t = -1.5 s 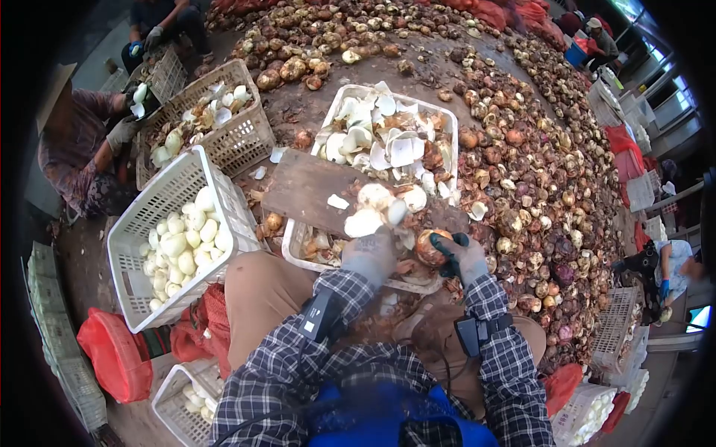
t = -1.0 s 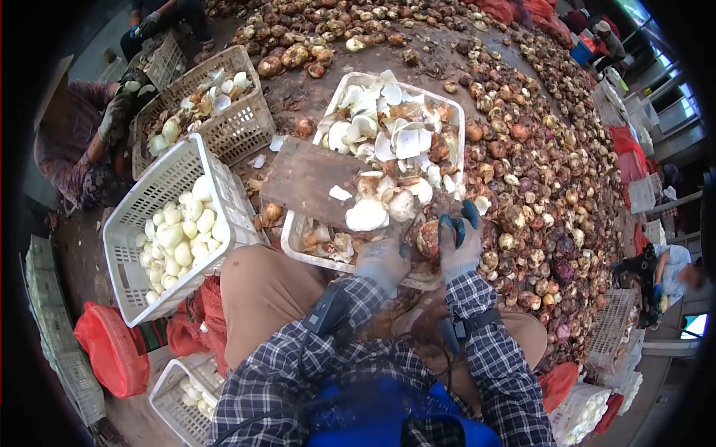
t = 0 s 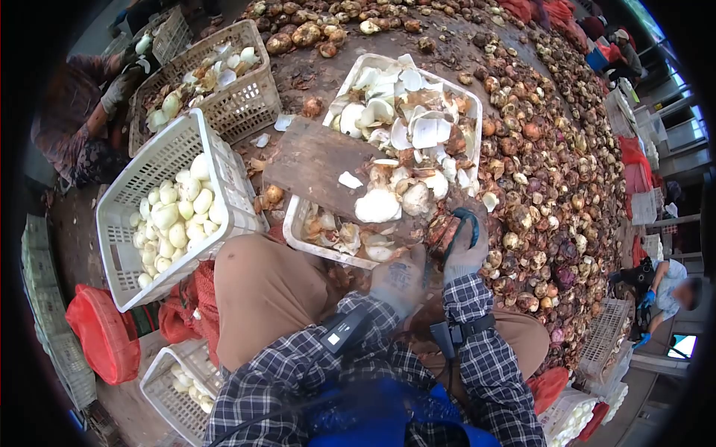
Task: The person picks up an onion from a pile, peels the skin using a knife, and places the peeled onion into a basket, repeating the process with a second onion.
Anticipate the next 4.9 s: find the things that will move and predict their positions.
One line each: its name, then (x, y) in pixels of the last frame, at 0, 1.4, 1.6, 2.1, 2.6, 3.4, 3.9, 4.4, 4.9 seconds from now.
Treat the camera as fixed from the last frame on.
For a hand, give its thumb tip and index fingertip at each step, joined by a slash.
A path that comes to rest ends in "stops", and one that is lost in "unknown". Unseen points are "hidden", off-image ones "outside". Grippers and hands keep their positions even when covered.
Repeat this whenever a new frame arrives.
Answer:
large onion: (445, 235) (443, 249) (479, 232) (535, 195) (522, 199) (530, 186) (520, 187) (521, 188) (512, 192)
knife with wooden handle: (426, 253) (417, 256) (429, 247) (479, 203) (464, 217) (479, 205) (476, 197) (461, 197) (420, 180)
left hand: (424, 286)/(413, 255) (412, 271)/(404, 252) (423, 272)/(418, 244) (451, 229)/(461, 202) (434, 245)/(453, 211) (448, 240)/(455, 207) (439, 236)/(449, 193) (433, 229)/(442, 193) (424, 201)/(429, 207)
right hand: (466, 220)/(463, 215) (444, 251)/(449, 238) (478, 251)/(490, 216) (527, 223)/(543, 154) (501, 233)/(531, 160) (541, 203)/(539, 155) (532, 198)/(529, 163) (512, 203)/(536, 161) (540, 196)/(512, 165)

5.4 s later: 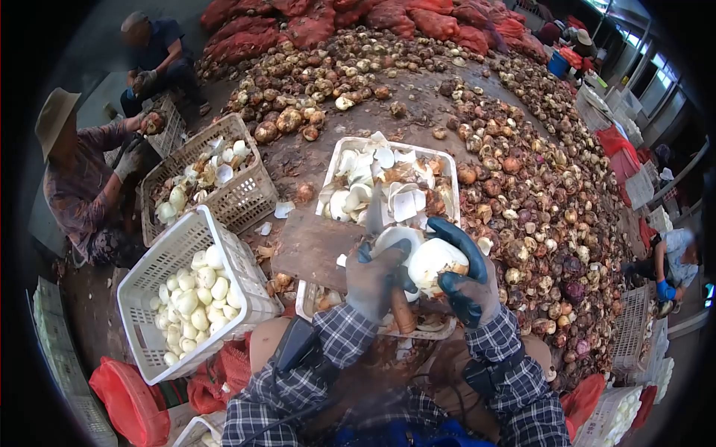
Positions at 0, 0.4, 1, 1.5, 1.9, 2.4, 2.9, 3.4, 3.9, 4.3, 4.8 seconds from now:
large onion: (437, 266) (437, 257) (455, 258) (450, 264) (463, 259) (460, 253) (426, 266) (427, 273) (431, 267) (415, 270) (422, 279)
knife with wooden handle: (376, 232) (359, 223) (418, 250) (379, 226) (434, 265) (405, 233) (402, 237) (400, 242) (404, 251) (388, 239) (381, 238)
left hand: (399, 244)/(400, 238) (395, 243)/(387, 234) (427, 271)/(417, 246) (399, 247)/(392, 235) (408, 286)/(409, 260) (432, 277)/(416, 239) (421, 286)/(408, 250) (420, 291)/(413, 259) (437, 298)/(420, 244) (405, 282)/(411, 256) (385, 262)/(407, 248)
right hand: (440, 273)/(444, 225) (449, 260)/(439, 232) (467, 275)/(456, 219) (485, 259)/(439, 226) (501, 245)/(454, 218) (487, 244)/(461, 221) (443, 261)/(434, 242) (441, 283)/(437, 249) (440, 284)/(445, 245) (448, 287)/(446, 253) (431, 278)/(429, 263)

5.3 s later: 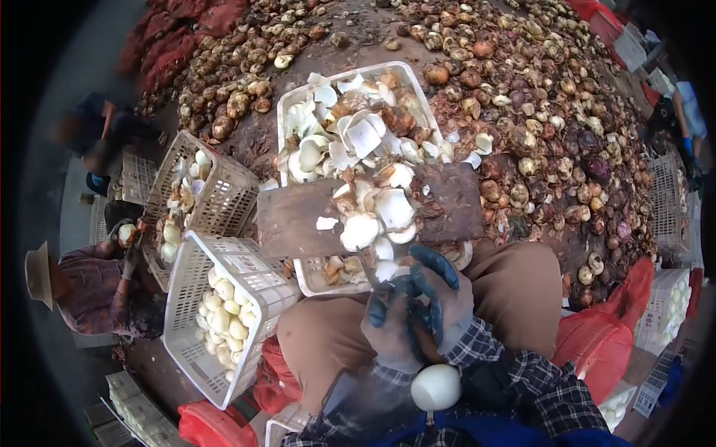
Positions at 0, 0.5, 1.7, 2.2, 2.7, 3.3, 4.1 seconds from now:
large onion: (435, 388) (435, 388) (617, 337) (607, 367) hidden hidden hidden
large onion: hidden hidden hidden hidden hidden (513, 177) (508, 151)
knife with wooden handle: (373, 276) (364, 299) (370, 292) (363, 312) (380, 257) (371, 238) (379, 234)
left hand: (399, 297)/(404, 285) (394, 316)/(389, 304) (366, 265)/(369, 256) (360, 274)/(367, 269) (393, 269)/(397, 265) (389, 253)/(387, 249) (395, 252)/(394, 246)
right hand: (414, 281)/(413, 258) (422, 334)/(411, 313) (645, 326)/(629, 303) (632, 364)/(637, 356) (585, 233)/(579, 228) (510, 186)/(515, 185) (526, 142)/(511, 134)

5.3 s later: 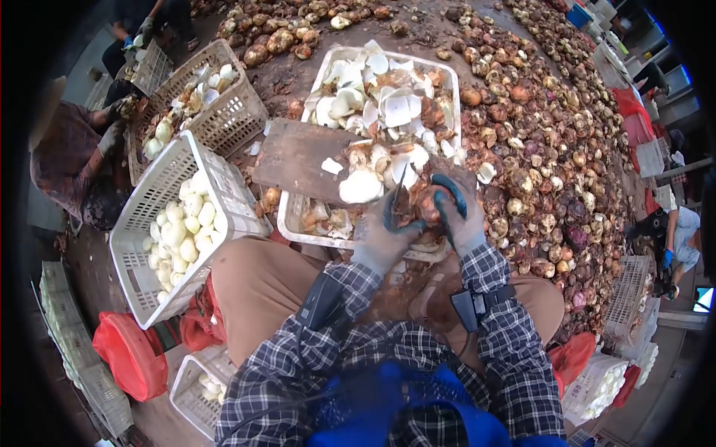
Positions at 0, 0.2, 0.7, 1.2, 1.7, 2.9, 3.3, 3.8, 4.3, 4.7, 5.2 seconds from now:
large onion: (432, 205) (437, 196) (444, 203) (449, 203) (445, 201) (434, 202) (440, 204) (444, 201) (451, 204) (451, 202) (460, 201)
knife with wooden handle: (398, 196) (413, 186) (423, 194) (436, 191) (409, 163) (419, 206) (412, 206) (404, 207) (417, 183) (420, 168) (435, 211)
left hand: (419, 219)/(407, 196) (420, 211)/(406, 193) (430, 203)/(420, 180) (441, 208)/(438, 182) (412, 190)/(402, 159) (410, 230)/(404, 217) (399, 239)/(395, 230) (395, 234)/(390, 223) (424, 212)/(411, 192) (426, 188)/(409, 175) (435, 231)/(424, 216)
right hand: (438, 197)/(441, 178) (437, 206)/(439, 178) (434, 220)/(446, 180) (436, 228)/(447, 179) (433, 218)/(449, 174) (427, 228)/(450, 176) (426, 220)/(451, 190) (438, 207)/(447, 175) (451, 189)/(457, 177) (456, 197)/(457, 174) (479, 187)/(472, 176)

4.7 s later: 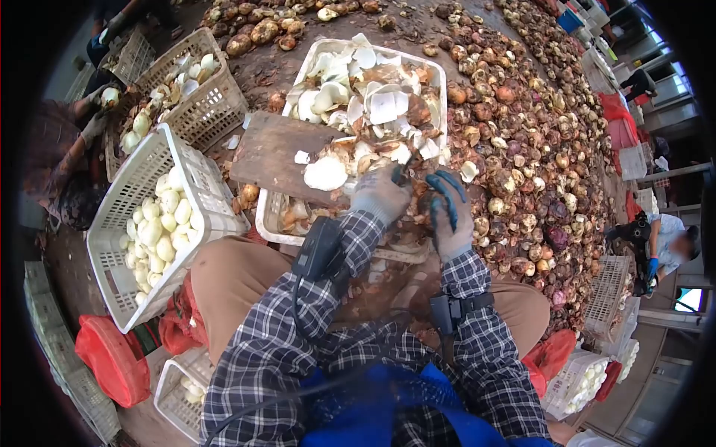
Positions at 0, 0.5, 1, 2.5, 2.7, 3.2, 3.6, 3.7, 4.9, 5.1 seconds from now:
large onion: (436, 205) (445, 203) (446, 211) (444, 214) (443, 214) (445, 214) (440, 213) (441, 213) (471, 202) (459, 209)
knife with wooden handle: (405, 168) (420, 213) (416, 224) (419, 230) (421, 232) (425, 217) (417, 208) (418, 202) (402, 199) (416, 188)
left hand: (411, 188)/(393, 175) (419, 233)/(408, 218) (408, 248)/(399, 227) (415, 254)/(406, 231) (414, 256)/(406, 228) (416, 247)/(408, 220) (412, 245)/(406, 222) (413, 238)/(406, 223) (411, 222)/(414, 219) (411, 211)/(422, 208)
right hand: (442, 200)/(443, 176) (466, 189)/(458, 178) (432, 229)/(456, 185) (438, 232)/(453, 193) (437, 233)/(454, 192) (435, 234)/(457, 192) (433, 234)/(453, 194) (433, 232)/(452, 192) (450, 219)/(490, 167) (430, 232)/(485, 170)

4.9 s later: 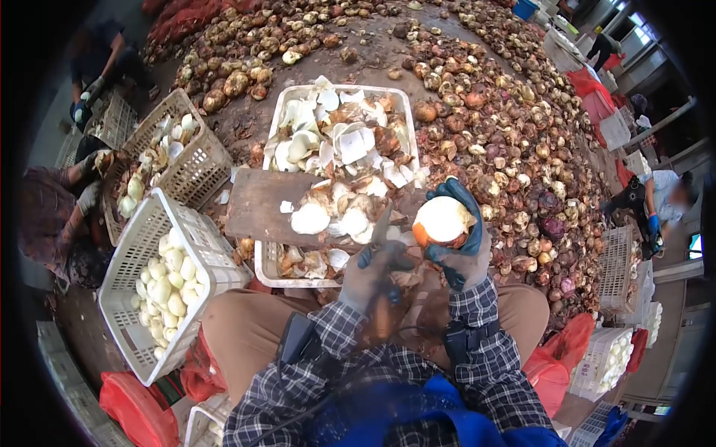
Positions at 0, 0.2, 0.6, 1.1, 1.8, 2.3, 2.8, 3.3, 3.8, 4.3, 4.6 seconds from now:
large onion: (442, 222) (427, 233) (411, 236) (406, 237) (407, 244) (385, 222) (414, 228) (426, 226) (428, 227) (421, 232) (406, 245)
knife with wooden handle: (380, 231) (386, 221) (390, 219) (332, 194) (300, 181) (333, 200) (388, 220) (400, 241) (395, 237) (410, 256) (360, 241)
left hand: (391, 251)/(396, 247) (385, 243)/(397, 237) (403, 256)/(385, 212) (374, 229)/(366, 210) (323, 197)/(312, 181) (364, 230)/(355, 214) (364, 249)/(367, 218) (364, 261)/(371, 223) (369, 265)/(374, 227) (372, 282)/(376, 243) (353, 268)/(346, 235)
right hand: (425, 243)/(454, 185) (406, 259)/(445, 191) (439, 230)/(420, 213) (415, 248)/(409, 207) (449, 216)/(389, 204) (372, 263)/(421, 188) (423, 238)/(414, 194) (412, 247)/(432, 194) (419, 248)/(434, 196) (408, 261)/(432, 196) (396, 264)/(421, 206)

